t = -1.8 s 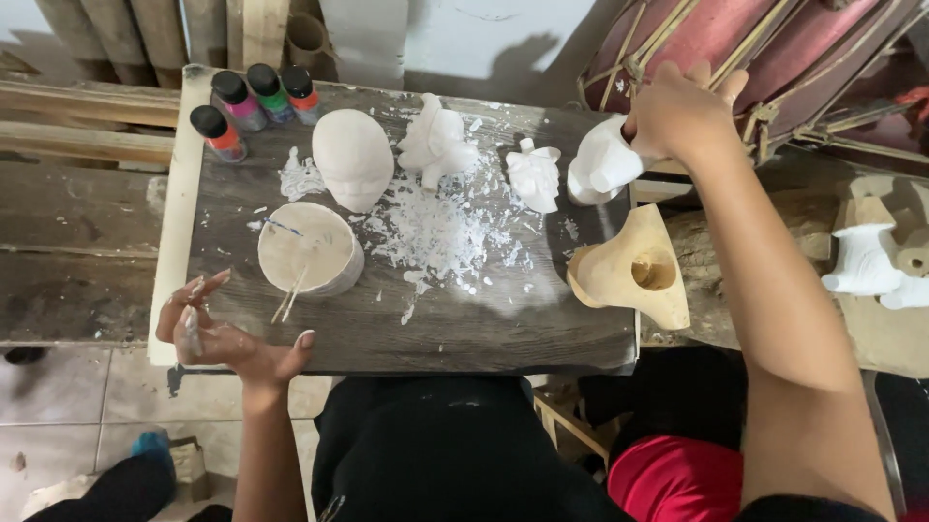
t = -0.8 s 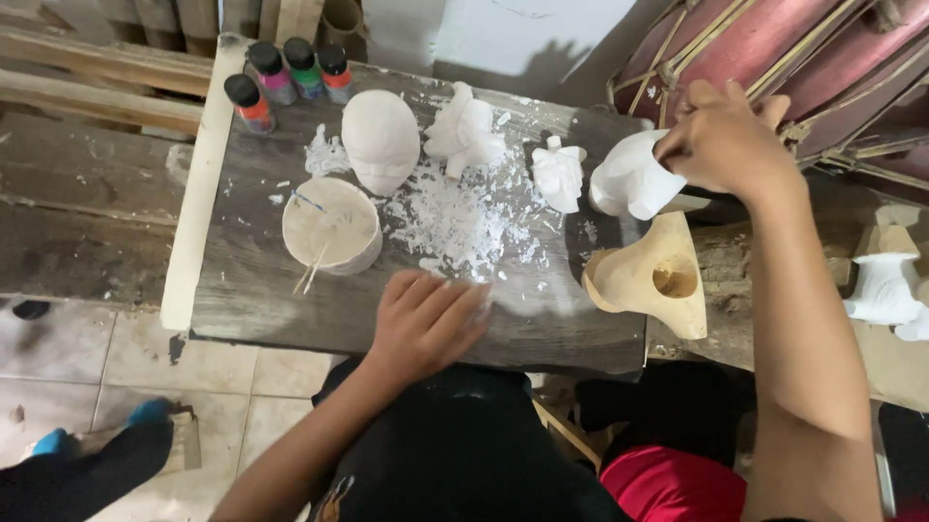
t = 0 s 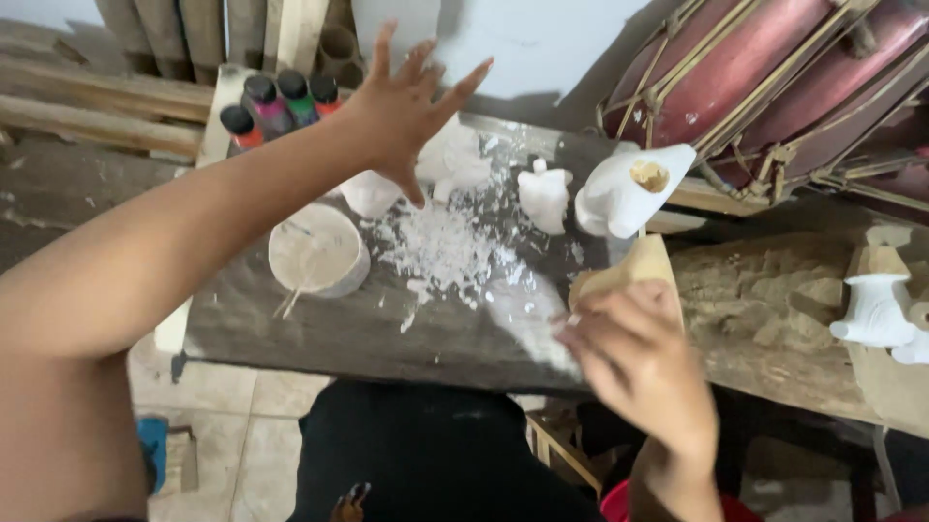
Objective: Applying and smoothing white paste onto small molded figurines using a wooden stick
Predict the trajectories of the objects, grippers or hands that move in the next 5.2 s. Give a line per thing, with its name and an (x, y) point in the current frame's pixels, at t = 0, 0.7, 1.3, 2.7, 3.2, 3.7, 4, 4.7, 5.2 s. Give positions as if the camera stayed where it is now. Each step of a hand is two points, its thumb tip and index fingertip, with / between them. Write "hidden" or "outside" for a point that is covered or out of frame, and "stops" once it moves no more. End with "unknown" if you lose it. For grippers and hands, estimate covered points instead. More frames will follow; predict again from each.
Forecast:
white carved head figurine with headdress: (454, 157) (467, 141) (467, 142) (497, 75) (325, 14) (158, 106) (184, 140) (293, 157) (359, 202)
left hand: (423, 213)/(492, 65) (441, 209)/(489, 77) (444, 206)/(498, 79) (494, 139)/outside (281, 57)/(396, 3) (190, 191)/(255, 91) (211, 124)/(243, 26) (289, 272)/(330, 69) (309, 316)/(396, 115)
right hand: (562, 343)/(565, 337) (515, 319)/(520, 310) (519, 313)/(518, 301) (529, 336)/(521, 324) (473, 322)/(464, 316) (364, 339)/(370, 301) (296, 335)/(313, 284) (320, 296)/(437, 104) (345, 315)/(499, 181)

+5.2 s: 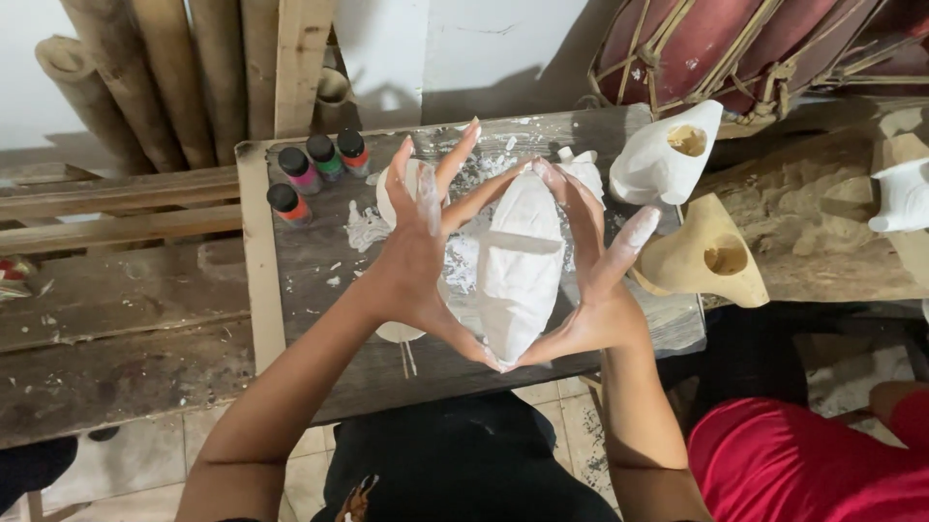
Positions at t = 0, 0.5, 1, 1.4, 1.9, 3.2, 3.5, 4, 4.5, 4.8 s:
white carved head figurine with headdress: (520, 267) (587, 275) (577, 229) (502, 257) (499, 233) stops
white cup of paste: (399, 329) (399, 329) (399, 329) (399, 329) (399, 329) (398, 301) (417, 311) (461, 305) (502, 302) (522, 299)
thin paste-coated stick: (380, 281) (380, 281) (380, 281) (380, 281) (380, 281) hidden hidden hidden (566, 286) (575, 270)
left hand: (485, 374)/(505, 171) (552, 387)/(572, 163) (507, 361)/(428, 136) (432, 382)/(283, 259) (239, 342)/(213, 228) (419, 345)/(359, 246) (437, 341)/(374, 254) (480, 320)/(428, 266) (511, 311)/(454, 278) (535, 310)/(497, 282)
right hand: (496, 359)/(659, 220) (538, 302)/(740, 251) (563, 307)/(611, 149) (527, 299)/(480, 208) (528, 311)/(569, 163) (412, 303)/(410, 294) (413, 306)/(423, 302) (494, 304)/(482, 306) (595, 298)/(593, 298) (551, 293)/(561, 300)

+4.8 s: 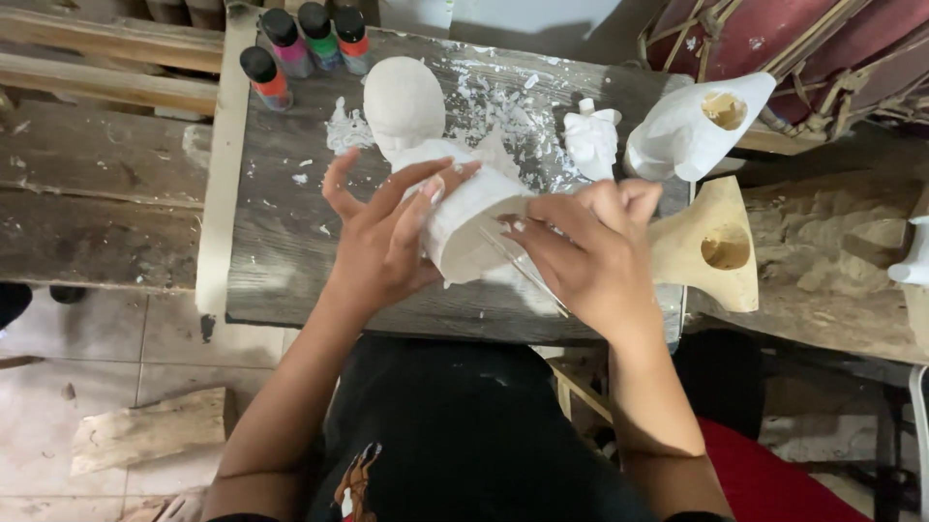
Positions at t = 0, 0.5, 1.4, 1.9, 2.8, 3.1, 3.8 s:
white cup of paste: (473, 218) (438, 194) (396, 193) (394, 197) (395, 202) (396, 203) (401, 212)
thin paste-coated stick: (545, 203) (574, 190) (553, 163) (557, 170) (555, 192) (558, 188) (547, 146)
left hand: (491, 243)/(443, 180) (459, 234)/(350, 140) (423, 227)/(305, 154) (424, 230)/(308, 156) (426, 239)/(317, 158) (435, 238)/(334, 159) (425, 247)/(364, 173)
right hand: (509, 220)/(519, 233) (643, 191)/(637, 185) (582, 167)/(569, 177) (588, 171)/(572, 180) (601, 192)/(585, 201) (602, 189)/(587, 195) (583, 154)/(569, 156)

